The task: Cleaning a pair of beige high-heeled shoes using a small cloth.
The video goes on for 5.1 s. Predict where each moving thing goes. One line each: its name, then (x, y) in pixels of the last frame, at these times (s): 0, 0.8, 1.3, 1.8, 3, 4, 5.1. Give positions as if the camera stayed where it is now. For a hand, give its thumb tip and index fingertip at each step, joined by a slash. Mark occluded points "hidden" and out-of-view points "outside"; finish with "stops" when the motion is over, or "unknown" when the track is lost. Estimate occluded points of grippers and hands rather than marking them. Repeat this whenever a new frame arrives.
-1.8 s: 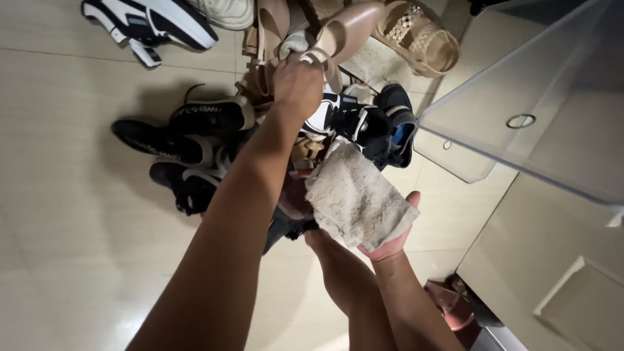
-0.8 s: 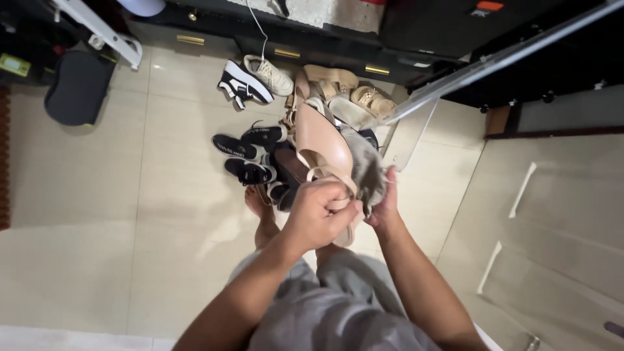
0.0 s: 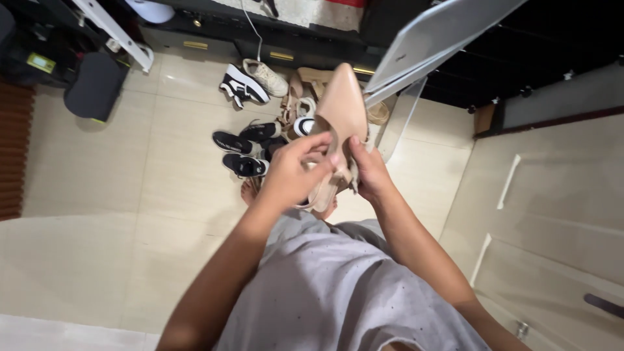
beige pointed high-heeled shoe: (337, 132) (319, 107) (331, 120) (340, 111) (323, 92) (276, 102) (299, 114)
small off-white cloth: (357, 171) (371, 116) (353, 76) (363, 108) (349, 97) (330, 118) (332, 146)
left hand: (334, 159)/(321, 134) (239, 112)/(312, 76) (262, 103)/(344, 86) (255, 105)/(350, 79) (220, 84)/(328, 48) (304, 95)/(326, 117) (285, 102)/(336, 117)
right hand: (354, 139)/(337, 135) (398, 126)/(371, 103) (358, 87)/(359, 46) (357, 123)/(380, 86) (345, 120)/(358, 74) (330, 142)/(331, 105) (340, 161)/(338, 125)

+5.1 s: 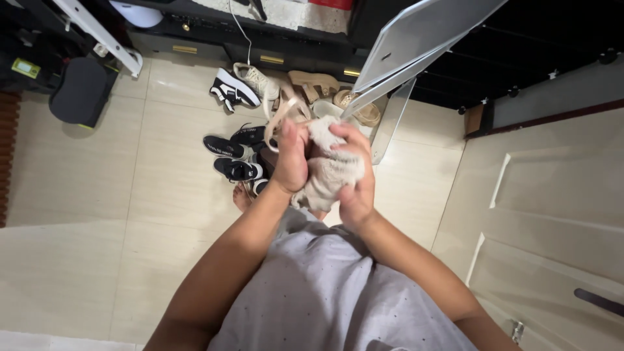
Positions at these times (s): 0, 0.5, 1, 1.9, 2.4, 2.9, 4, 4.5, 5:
beige pointed high-heeled shoe: (297, 132) (316, 141) (298, 113) (293, 110) (289, 146) (306, 147) (324, 114) (342, 123) (331, 123)
small off-white cloth: (330, 166) (378, 134) (313, 168) (312, 153) (357, 137) (331, 126) (353, 99) (362, 73) (350, 83)
left hand: (282, 120)/(335, 135) (299, 152)/(313, 139) (278, 112)/(306, 137) (263, 119)/(307, 137) (227, 155)/(283, 172) (242, 132)/(304, 156) (240, 101)/(348, 80) (247, 118)/(352, 82) (240, 117)/(344, 83)
right hand: (338, 183)/(337, 144) (418, 115)/(390, 100) (295, 212)/(292, 182) (331, 176)/(310, 156) (401, 114)/(365, 100) (346, 139)/(329, 127) (358, 131)/(355, 98) (376, 84)/(363, 54) (355, 100)/(350, 62)

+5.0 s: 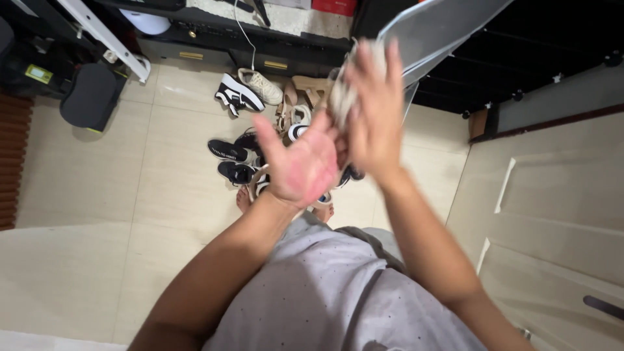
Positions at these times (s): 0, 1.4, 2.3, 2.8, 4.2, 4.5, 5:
beige pointed high-heeled shoe: (331, 127) (312, 88) (318, 85) (295, 97) (314, 136) (275, 143) (290, 121)
small off-white cloth: (351, 88) (326, 148) (351, 86) (347, 159) (387, 113) (344, 132) (375, 144)
left hand: (242, 121)/(344, 87) (202, 104)/(295, 55) (219, 106)/(312, 63) (185, 114)/(271, 61) (250, 102)/(325, 104) (308, 130)/(327, 131) (338, 200)/(297, 180)
right hand: (355, 104)/(350, 67) (336, 163)/(320, 145) (365, 121)/(351, 89) (361, 159)/(358, 136) (391, 131)/(405, 88) (341, 133)/(346, 115) (415, 117)/(379, 107)

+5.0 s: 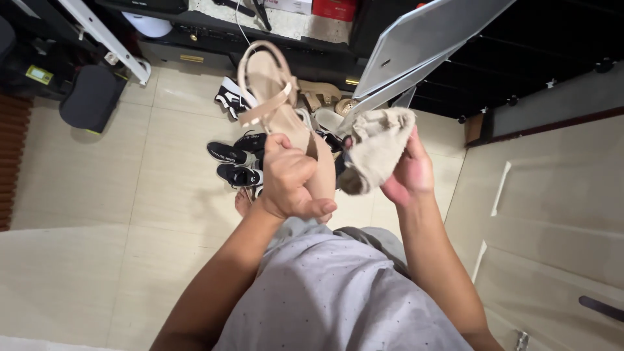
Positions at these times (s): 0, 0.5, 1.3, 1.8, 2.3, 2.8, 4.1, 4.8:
beige pointed high-heeled shoe: (291, 127) (362, 155) (338, 143) (312, 160) (303, 156) (306, 167) (302, 126) (318, 136)
small off-white cloth: (375, 148) (323, 158) (358, 143) (336, 156) (344, 126) (353, 140) (378, 114) (355, 136)
left hand: (338, 205)/(297, 185) (370, 273)/(346, 219) (358, 152)/(354, 113) (310, 141)/(313, 72) (314, 122)/(325, 86) (313, 138)/(328, 112) (302, 113)/(311, 94) (314, 131)/(320, 107)
right hand: (415, 122)/(378, 112) (362, 132)/(329, 128) (348, 151)/(351, 127) (325, 161)/(321, 144) (358, 135)/(351, 100) (348, 121)/(349, 122) (396, 110)/(397, 78) (354, 118)/(340, 121)

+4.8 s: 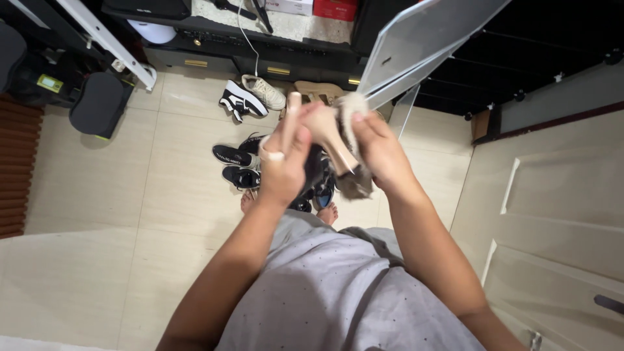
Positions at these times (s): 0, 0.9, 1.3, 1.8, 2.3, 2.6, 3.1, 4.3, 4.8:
beige pointed high-heeled shoe: (317, 137) (305, 155) (307, 152) (317, 140) (306, 136) (302, 137) (303, 146) (307, 151) (297, 159)
small off-white cloth: (354, 137) (347, 168) (374, 137) (337, 127) (335, 142) (418, 99) (329, 112) (351, 119) (335, 120)
left hand: (313, 132)/(318, 107) (274, 100)/(287, 93) (287, 91)/(301, 86) (319, 118)/(302, 88) (288, 119)/(285, 83) (274, 122)/(280, 84) (302, 144)/(306, 105) (302, 132)/(305, 99) (312, 126)/(312, 92)
right hand: (353, 119)/(339, 122) (363, 167)/(351, 147) (394, 137)/(390, 114) (334, 131)/(325, 110) (348, 135)/(376, 90) (449, 102)/(467, 65) (324, 126)/(340, 94) (359, 106)/(344, 101) (330, 140)/(342, 105)

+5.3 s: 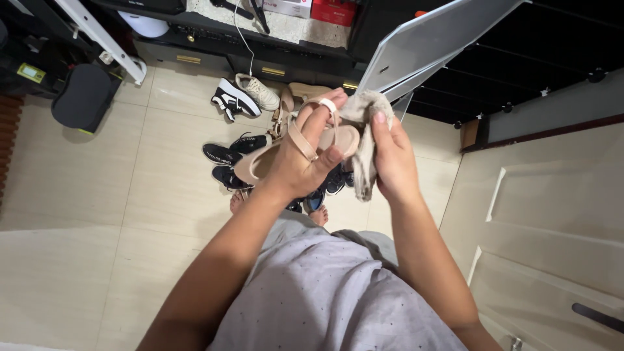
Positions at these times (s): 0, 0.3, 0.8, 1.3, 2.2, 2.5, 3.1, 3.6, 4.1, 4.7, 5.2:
beige pointed high-heeled shoe: (297, 151) (282, 143) (313, 123) (298, 137) (283, 133) (252, 92) (292, 101) (280, 101) (266, 103) (283, 111) (283, 113)
small off-white cloth: (369, 132) (358, 136) (374, 129) (357, 126) (353, 146) (401, 133) (315, 138) (360, 120) (322, 176) (342, 118) (325, 134)
left hand: (339, 150)/(337, 94) (340, 137)/(346, 91) (333, 140)/(339, 122) (306, 169)/(313, 153) (311, 137)/(317, 117) (283, 114)/(278, 102) (306, 137)/(302, 132) (287, 115)/(295, 124) (268, 118)/(298, 121) (295, 131)/(309, 129) (302, 141)/(311, 127)
right hand: (383, 113)/(363, 110) (334, 168)/(343, 113) (346, 141)/(373, 107) (330, 149)/(349, 119) (361, 141)/(363, 120) (419, 134)/(414, 116) (305, 155)/(320, 128) (360, 139)/(374, 93) (346, 198)/(323, 173) (350, 134)/(355, 91) (323, 149)/(324, 129)

